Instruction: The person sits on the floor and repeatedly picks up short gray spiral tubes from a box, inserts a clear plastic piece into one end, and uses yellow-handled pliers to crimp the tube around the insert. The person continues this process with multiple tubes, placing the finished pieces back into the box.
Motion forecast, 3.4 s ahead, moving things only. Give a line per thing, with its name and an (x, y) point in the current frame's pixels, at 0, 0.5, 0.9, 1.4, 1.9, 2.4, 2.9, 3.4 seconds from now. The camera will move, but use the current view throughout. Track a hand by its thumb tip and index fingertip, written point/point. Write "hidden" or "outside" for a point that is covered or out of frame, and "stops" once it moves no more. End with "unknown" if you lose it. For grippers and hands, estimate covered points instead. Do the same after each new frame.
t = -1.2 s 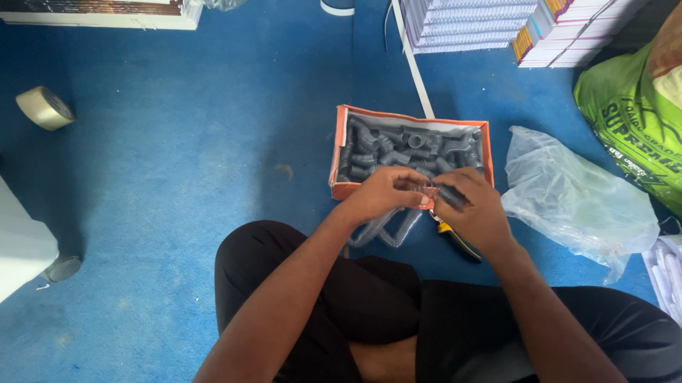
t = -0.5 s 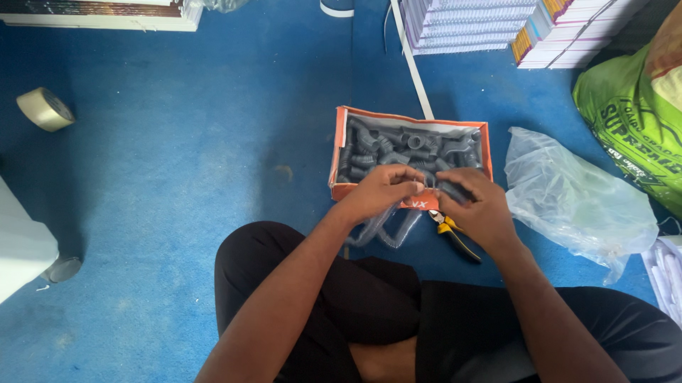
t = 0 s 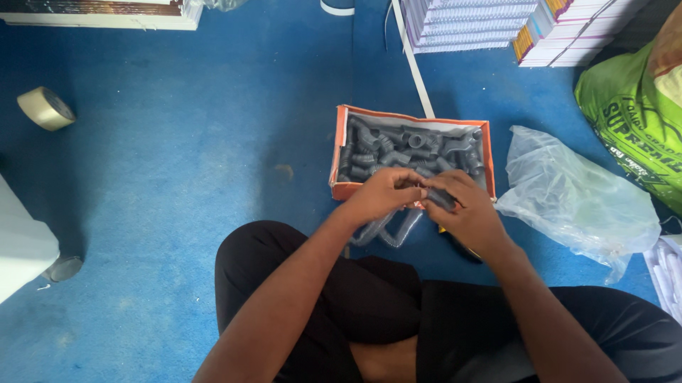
short gray ribbed tube: (441, 199) (451, 199) (462, 192) (455, 194) (446, 198) (449, 199) (459, 192) (452, 194)
right hand: (426, 206)/(427, 183) (435, 201)/(436, 185) (446, 194)/(448, 176) (437, 197)/(441, 179) (430, 209)/(428, 181) (433, 205)/(433, 186) (442, 197)/(444, 178) (437, 198)/(440, 178)

